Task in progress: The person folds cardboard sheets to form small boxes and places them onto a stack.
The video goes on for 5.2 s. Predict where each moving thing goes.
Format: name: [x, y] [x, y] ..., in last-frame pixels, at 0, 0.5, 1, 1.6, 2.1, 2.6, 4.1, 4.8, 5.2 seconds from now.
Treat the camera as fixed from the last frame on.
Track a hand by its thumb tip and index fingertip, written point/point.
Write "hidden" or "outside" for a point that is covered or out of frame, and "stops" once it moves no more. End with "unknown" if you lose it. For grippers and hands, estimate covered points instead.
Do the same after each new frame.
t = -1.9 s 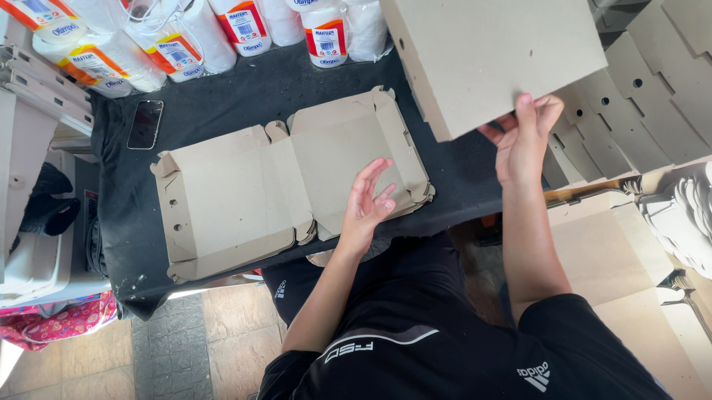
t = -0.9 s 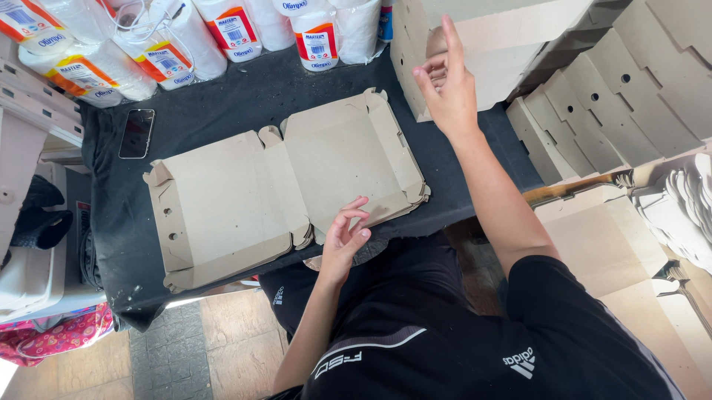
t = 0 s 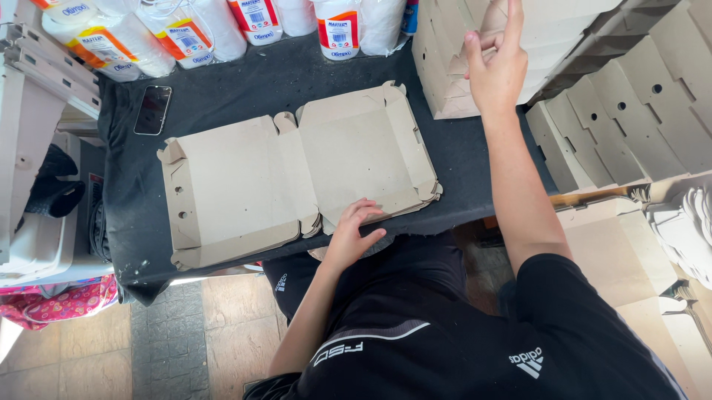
closed brown cardboard box: [551, 6] outside stops
die-cut cardboard box sheet: [298, 176] [298, 176] [297, 174] [293, 171] [295, 171] [296, 170] [297, 193] [294, 196] [292, 196]
left hand: [383, 231]/[382, 214] [370, 230]/[371, 206] [365, 221]/[367, 202] [351, 194]/[359, 190] [372, 200]/[372, 196] [370, 199]/[371, 196] [372, 197]/[371, 194] [370, 198]/[370, 195] [373, 205]/[375, 202]
right hand: [473, 33]/outside [413, 136]/[406, 120] [418, 157]/[405, 153] [425, 158]/[426, 143] [429, 161]/[427, 154] [442, 154]/[426, 155] [431, 155]/[424, 132] [419, 169]/[427, 134] [413, 172]/[415, 139]

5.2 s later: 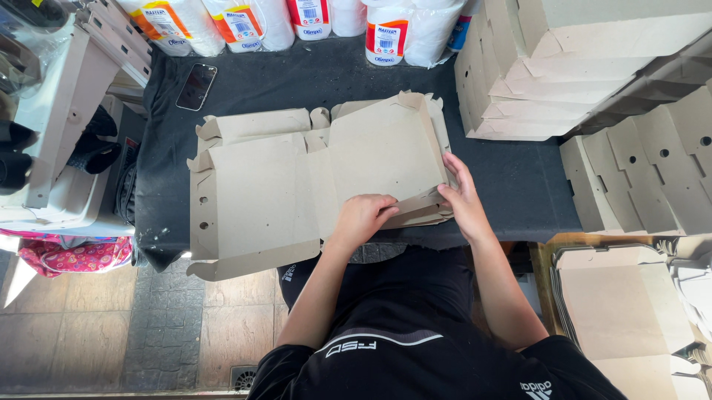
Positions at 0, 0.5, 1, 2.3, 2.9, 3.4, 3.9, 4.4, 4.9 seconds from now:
die-cut cardboard box sheet: [319, 189] [334, 196] [333, 199] [335, 199] [335, 189] [323, 183] [329, 176] [360, 156] [356, 156]
left hand: [395, 211]/[397, 208] [410, 240]/[411, 236] [408, 247]/[407, 244] [408, 247]/[406, 244] [407, 226]/[407, 223] [400, 207]/[399, 203] [383, 207]/[386, 197] [361, 227]/[362, 206] [336, 221]/[337, 217]
right hand: [440, 185]/[447, 153] [464, 132]/[462, 119] [452, 131]/[445, 126] [437, 138]/[436, 135] [461, 125]/[454, 116] [433, 177]/[438, 148] [446, 167]/[453, 143] [491, 147]/[485, 134] [385, 203]/[391, 181]

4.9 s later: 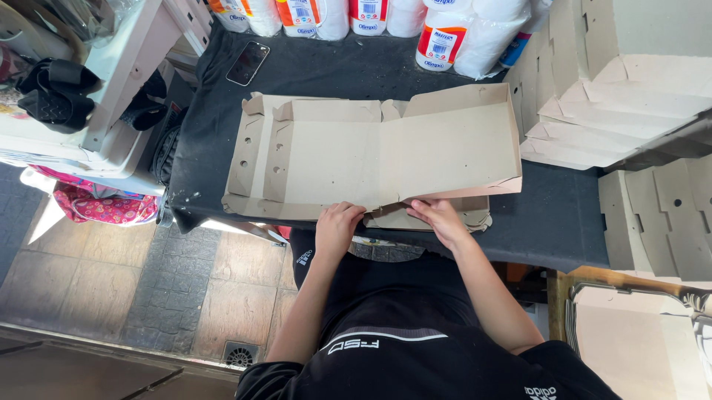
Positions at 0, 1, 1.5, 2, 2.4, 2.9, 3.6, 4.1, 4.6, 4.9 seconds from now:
die-cut cardboard box sheet: [392, 156] [400, 153] [401, 154] [402, 152] [402, 151] [404, 150] [404, 146] [403, 146] [403, 153] [400, 152]
left hand: [362, 215]/[364, 212] [384, 193]/[386, 189] [390, 196]/[393, 192] [393, 196]/[391, 190] [390, 195]/[393, 191] [386, 196]/[398, 187] [387, 198]/[401, 188] [389, 198]/[400, 191] [392, 201]/[398, 195] [386, 198]/[390, 191]
right hand: [412, 206]/[421, 186] [417, 178]/[402, 177] [402, 189]/[405, 182] [412, 179]/[408, 179] [402, 187]/[406, 180] [398, 190]/[407, 177] [397, 191]/[403, 178] [396, 193]/[405, 178] [400, 189]/[405, 183] [410, 182]/[409, 186]

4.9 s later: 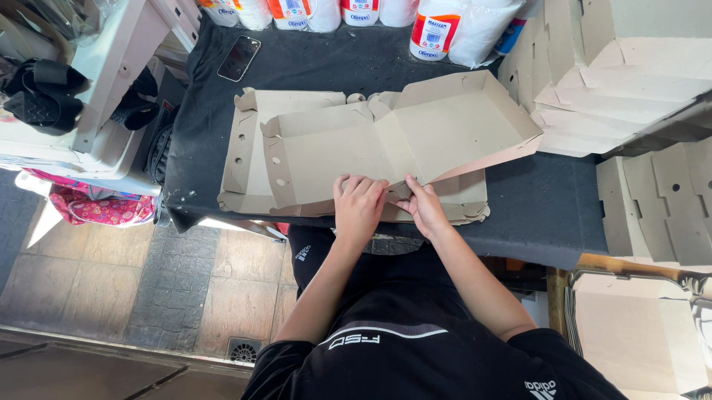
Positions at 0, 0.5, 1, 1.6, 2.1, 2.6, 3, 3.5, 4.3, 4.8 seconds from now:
die-cut cardboard box sheet: [395, 144] [393, 141] [394, 142] [395, 144] [390, 144] [409, 136] [419, 135] [417, 133] [419, 136] [428, 140]
left hand: [382, 192]/[385, 185] [364, 186]/[363, 177] [318, 169]/[267, 159] [334, 173]/[295, 156] [369, 172]/[317, 137] [418, 193]/[409, 153] [430, 201]/[431, 169] [428, 195]/[411, 153] [423, 196]/[408, 164] [430, 220]/[421, 188]
right hand: [406, 175]/[405, 179] [414, 167]/[408, 171] [416, 168]/[407, 169] [418, 172]/[410, 170] [415, 175]/[391, 185] [414, 199]/[406, 208] [429, 191]/[433, 161] [431, 190]/[426, 176] [427, 185]/[423, 177] [445, 88]/[437, 72]

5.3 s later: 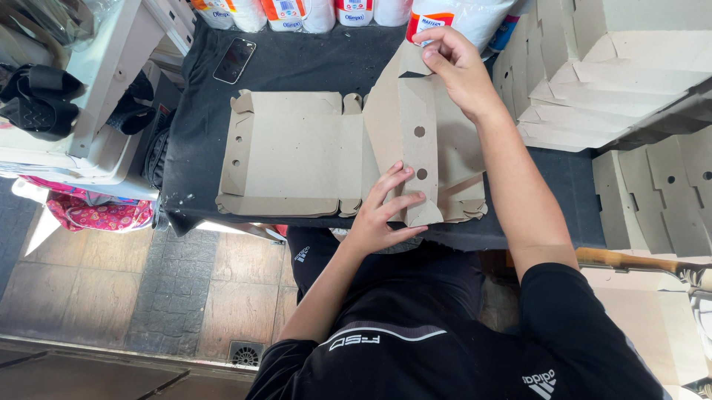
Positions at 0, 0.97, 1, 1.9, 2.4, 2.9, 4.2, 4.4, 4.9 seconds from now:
die-cut cardboard box sheet: [423, 136] [426, 143] [426, 143] [424, 146] [427, 147] [432, 144] [427, 111] stops
left hand: [427, 226]/[423, 197] [425, 218]/[420, 189] [425, 218]/[420, 189] [413, 222]/[408, 195] [415, 221]/[411, 195] [395, 212]/[396, 190] [379, 200]/[360, 192] [373, 202]/[358, 193] [360, 176]/[344, 156]
right hand: [424, 51]/[414, 42] [416, 86]/[415, 74] [416, 87]/[415, 75] [411, 90]/[410, 70] [410, 89]/[417, 76] [422, 76]/[426, 67] [379, 159]/[383, 126] [379, 165]/[384, 133] [378, 181]/[365, 161]

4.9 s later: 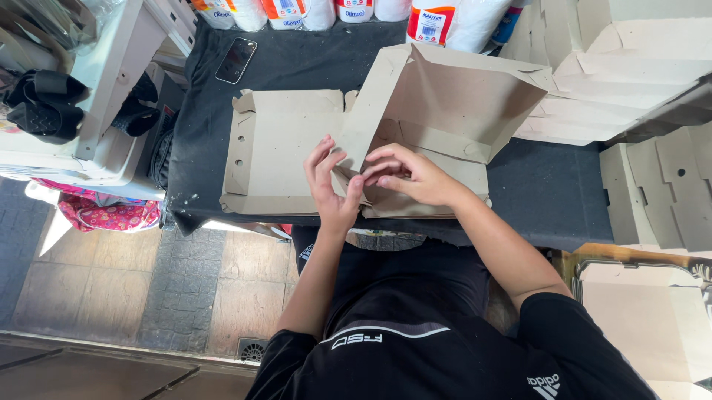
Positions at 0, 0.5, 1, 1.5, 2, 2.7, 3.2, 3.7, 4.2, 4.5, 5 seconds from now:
die-cut cardboard box sheet: [428, 111] [423, 118] [431, 120] [430, 123] [428, 121] [429, 121] [424, 124] [424, 126] [423, 125] [424, 127] [431, 129]
left hand: [361, 175]/[344, 155] [357, 170]/[358, 149] [346, 184]/[358, 161] [345, 185]/[359, 167] [368, 179]/[372, 164] [373, 178]/[377, 163] [375, 177]/[377, 163] [376, 178]/[377, 163] [370, 177]/[373, 162] [370, 187]/[348, 153] [373, 199]/[344, 165]
right hand: [379, 180]/[365, 159] [427, 93]/[424, 79] [436, 64]/[423, 48] [443, 59]/[433, 56] [420, 82]/[415, 78] [428, 59]/[417, 60] [411, 79]/[408, 68] [408, 82]/[406, 70] [416, 72]/[412, 67] [472, 61]/[466, 52] [540, 100]/[548, 54]

